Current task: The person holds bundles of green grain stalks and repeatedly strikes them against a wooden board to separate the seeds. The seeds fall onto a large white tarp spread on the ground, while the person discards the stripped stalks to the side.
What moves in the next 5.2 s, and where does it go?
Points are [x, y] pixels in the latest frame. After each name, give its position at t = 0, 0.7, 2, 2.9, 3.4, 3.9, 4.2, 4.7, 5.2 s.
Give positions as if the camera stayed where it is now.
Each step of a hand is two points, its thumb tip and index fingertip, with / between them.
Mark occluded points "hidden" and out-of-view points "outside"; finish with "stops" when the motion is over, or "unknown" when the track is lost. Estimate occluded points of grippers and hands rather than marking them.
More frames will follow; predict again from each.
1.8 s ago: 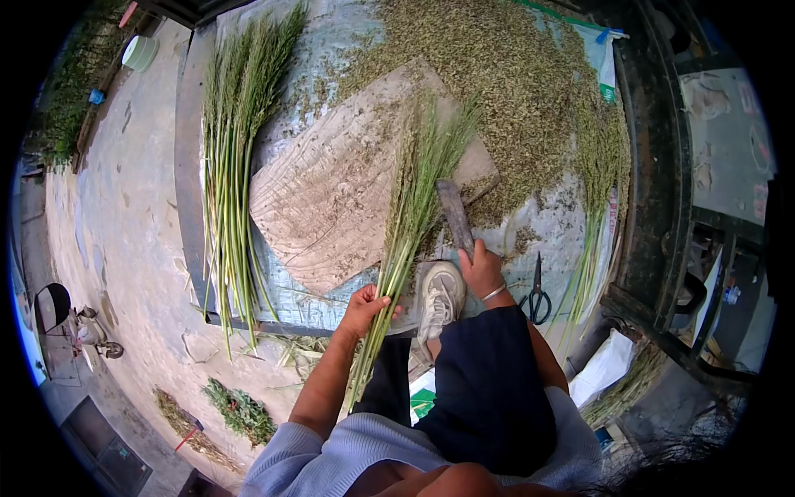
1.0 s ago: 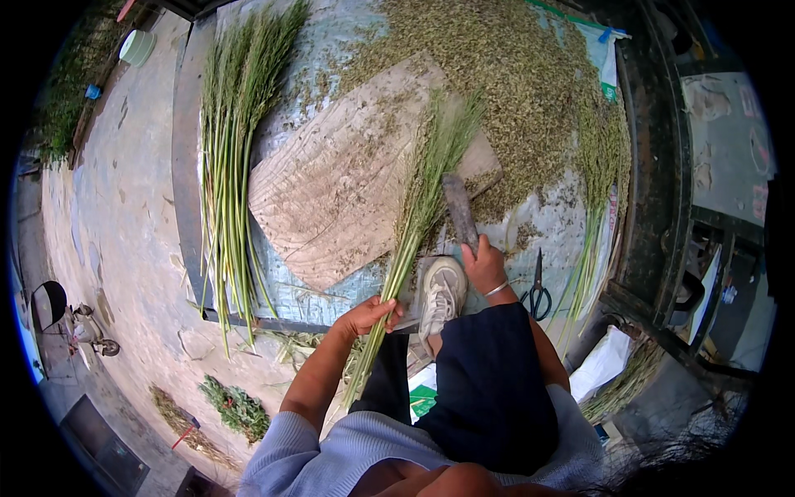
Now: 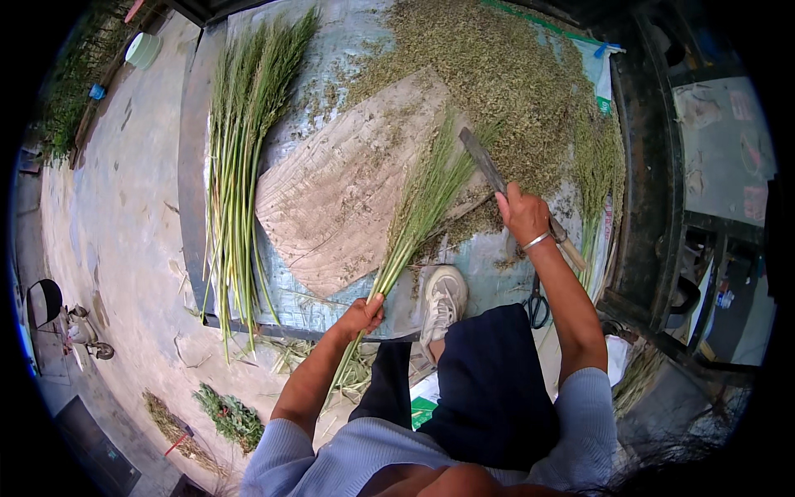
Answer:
metal cleaver with wooden handle: [506, 191] [487, 200] [450, 237] [470, 218] [468, 222] [513, 193] [484, 202] [522, 181] [495, 168]
slim bundle of green grain stalks: [410, 236] [404, 240] [383, 198] [381, 197] [374, 203] [361, 213] [359, 214] [346, 226] [363, 226]
left hand: [382, 292]/[379, 316] [380, 292]/[375, 315] [352, 264]/[335, 258] [351, 258]/[332, 257] [342, 265]/[324, 264] [329, 278]/[311, 278] [325, 283]/[307, 282] [314, 295]/[301, 294] [341, 292]/[326, 291]
right hand: [496, 198]/[510, 199] [481, 205]/[494, 202] [447, 246]/[460, 244] [463, 220]/[478, 220] [459, 225]/[474, 224] [501, 192]/[514, 194] [474, 204]/[488, 204] [517, 187]/[529, 194] [486, 166]/[500, 168]

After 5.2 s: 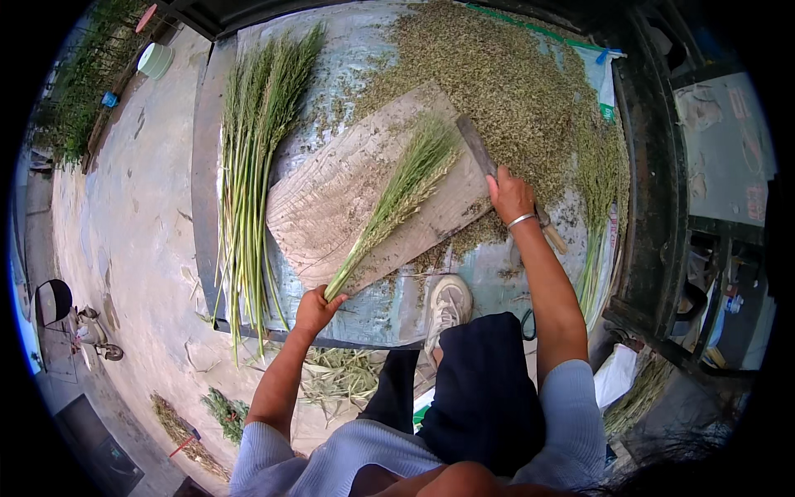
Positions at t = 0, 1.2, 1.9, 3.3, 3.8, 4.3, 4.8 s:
metal cleaver with wooden handle: [497, 180] [499, 262] [516, 274] stops
slim bundle of green grain stalks: [369, 237] [249, 160] hidden hidden hidden hidden hidden
bundle of grain stalks with bushy seed heads: [599, 214] [599, 214] [601, 232] [598, 225] [662, 188] [617, 35] [454, 198]
left hand: [347, 301]/[333, 299] [260, 215]/[240, 198] [362, 215]/[343, 195] [356, 215]/[336, 196] [362, 214]/[342, 194] [362, 290]/[348, 229] [321, 306]/[298, 293]
right hand: [488, 179]/[502, 180] [498, 275]/[501, 274] [572, 272]/[589, 267] [581, 271]/[586, 271] [628, 237]/[624, 242] [620, 4]/[587, 23] [390, 225]/[386, 231]

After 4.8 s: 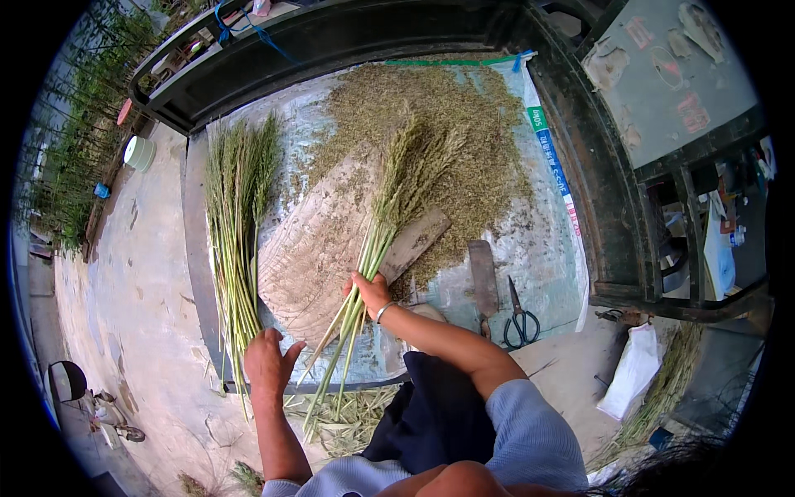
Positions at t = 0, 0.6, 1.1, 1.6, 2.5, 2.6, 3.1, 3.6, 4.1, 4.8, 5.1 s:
metal cleaver with wooden handle: [484, 283] [484, 283] [484, 283] [484, 283] [477, 286] [476, 280] [418, 244] [370, 289] [426, 221] [368, 293] [455, 218]
bundle of grain stalks with bushy seed heads: [381, 230] [387, 244] [376, 235] [379, 240] [358, 267] [357, 266] [353, 273] [349, 271] [332, 289] [343, 280] [340, 286]
left hand: [300, 346]/[279, 337] [373, 317]/[379, 308] [384, 293]/[378, 276] [381, 294]/[382, 290] [349, 315]/[355, 322] [349, 312]/[352, 321] [342, 318]/[344, 331] [334, 326]/[326, 333] [322, 331]/[309, 337] stops
right hand: [352, 271]/[350, 277] [375, 278]/[385, 280] [377, 299]/[377, 298] [383, 253]/[388, 258] [467, 303]/[474, 298] [464, 300]/[470, 297] [407, 246]/[417, 243] [360, 290]/[368, 283] [410, 221]/[419, 219] [360, 290]/[368, 288] [438, 222]/[448, 221]

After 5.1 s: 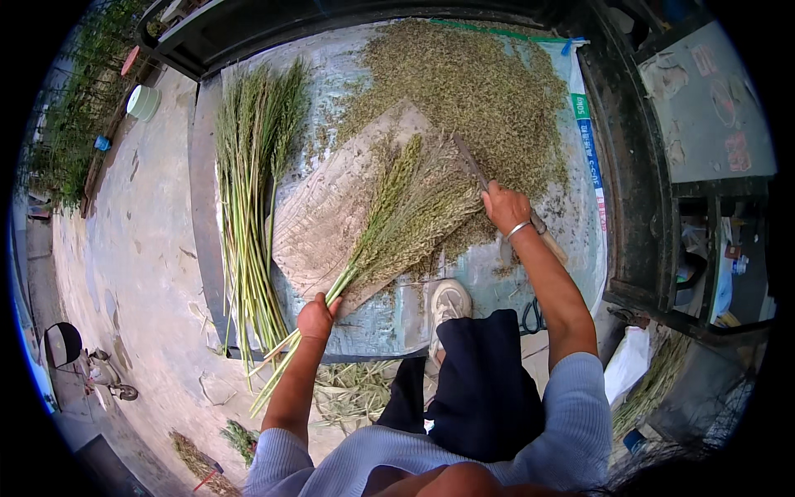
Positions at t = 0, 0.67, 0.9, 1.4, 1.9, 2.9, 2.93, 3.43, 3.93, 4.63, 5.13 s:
metal cleaver with wooden handle: [496, 196] [472, 209] [410, 276] [435, 266] [493, 202] [366, 252] [379, 246] [434, 212] [500, 181] [426, 211] [479, 186]
bundle of grain stalks with bushy seed heads: [368, 255] [364, 257] [362, 251] [352, 261] [351, 263] [355, 237] [357, 239] [349, 245] [350, 245] [348, 248] [361, 254]
left hand: [340, 300]/[322, 304] [339, 300]/[323, 304] [336, 301]/[320, 305] [330, 310]/[315, 316] [332, 311]/[317, 316] [311, 287]/[301, 284] [309, 287]/[301, 284] [308, 289]/[299, 284] [313, 288]/[302, 284] [325, 292]/[310, 289] [347, 302]/[340, 301]
right hand: [478, 198]/[489, 199] [460, 205]/[472, 205] [405, 277]/[413, 274] [418, 261]/[429, 260] [473, 204]/[483, 203] [363, 253]/[365, 250] [372, 246]/[373, 243] [414, 210]/[422, 209] [485, 181]/[497, 180] [413, 221]/[427, 218] [466, 193]/[476, 193]

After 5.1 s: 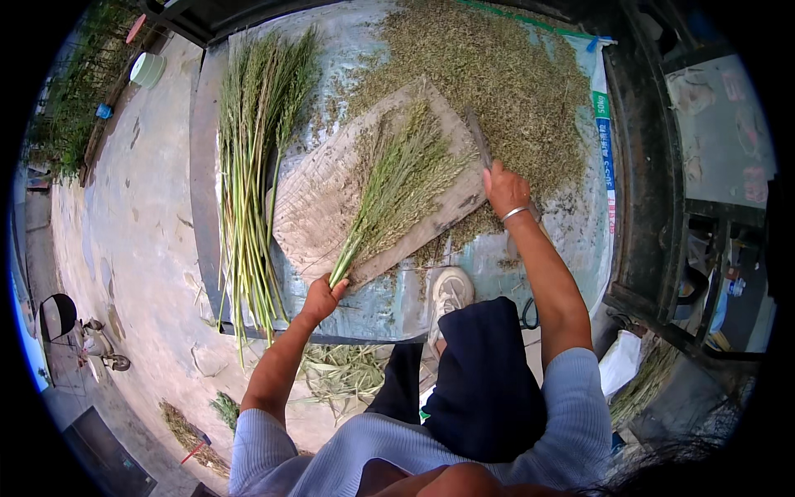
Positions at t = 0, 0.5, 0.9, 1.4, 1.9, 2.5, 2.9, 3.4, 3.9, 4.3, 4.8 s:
metal cleaver with wooden handle: [494, 174] [474, 206] [462, 219] [420, 244] [478, 195] [456, 203] [419, 220] [503, 185] [520, 196] [418, 245] [423, 253]
bundle of grain stalks with bushy seed heads: [364, 232] [365, 229] [365, 224] [385, 234] [375, 231] [371, 231] [380, 225] [373, 230] [375, 230] [378, 234] [381, 243]
left hand: [347, 282]/[339, 280] [347, 282]/[337, 282] [330, 271]/[325, 267] [366, 289]/[357, 275] [344, 274]/[334, 269] [340, 271]/[328, 266] [345, 265]/[329, 260] [345, 271]/[325, 265] [351, 273]/[328, 270] [359, 290]/[347, 294] [362, 292]/[346, 312]
right hand: [479, 179]/[490, 181] [462, 207]/[473, 206] [459, 243]/[474, 244] [411, 246]/[415, 246] [463, 197]/[474, 196] [447, 204]/[458, 203] [407, 217]/[416, 218] [479, 185]/[492, 186] [500, 194]/[512, 195] [408, 240]/[417, 239] [416, 253]/[427, 251]

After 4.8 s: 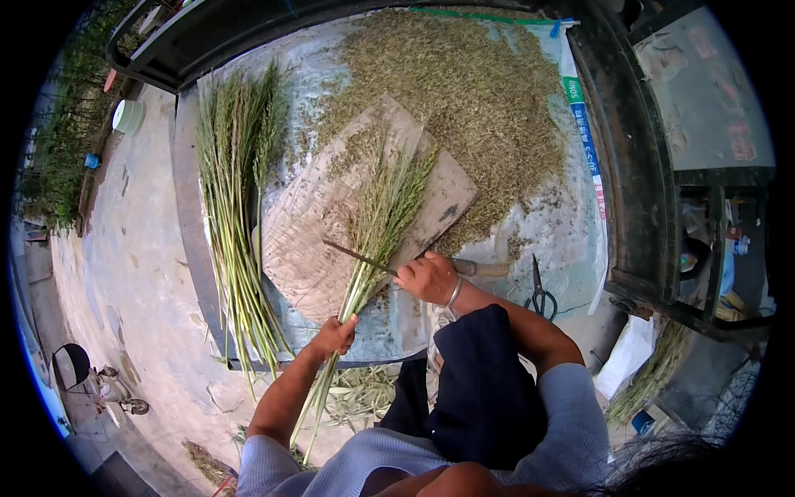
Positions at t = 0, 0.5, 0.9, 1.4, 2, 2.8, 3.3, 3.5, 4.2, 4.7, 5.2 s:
metal cleaver with wooden handle: [410, 271] [438, 187] [463, 155] [484, 222] [477, 237] [449, 283] [453, 276] [504, 207] [468, 233] [488, 219] [427, 269]
bundle of grain stalks with bushy seed heads: [369, 266] [366, 281] [343, 295] [371, 253] [381, 254] [371, 259] [363, 253] [365, 249] [362, 248] [360, 247] [367, 261]
left hand: [357, 316]/[345, 337] [357, 334]/[352, 361] [337, 361]/[334, 384] [366, 290]/[368, 294] [382, 302]/[388, 297] [379, 303]/[381, 305] [372, 294]/[369, 303] [369, 290]/[365, 302] [367, 288]/[362, 300] [367, 288]/[361, 301] [354, 300]/[338, 286]
right hand: [403, 272]/[413, 269] [423, 185]/[434, 182] [449, 154]/[460, 154] [480, 239]/[489, 235] [475, 253]/[480, 251] [438, 290]/[451, 287] [447, 274]/[458, 273] [489, 208]/[501, 210] [453, 239]/[467, 236] [475, 223]/[489, 224] [419, 277]/[432, 274]

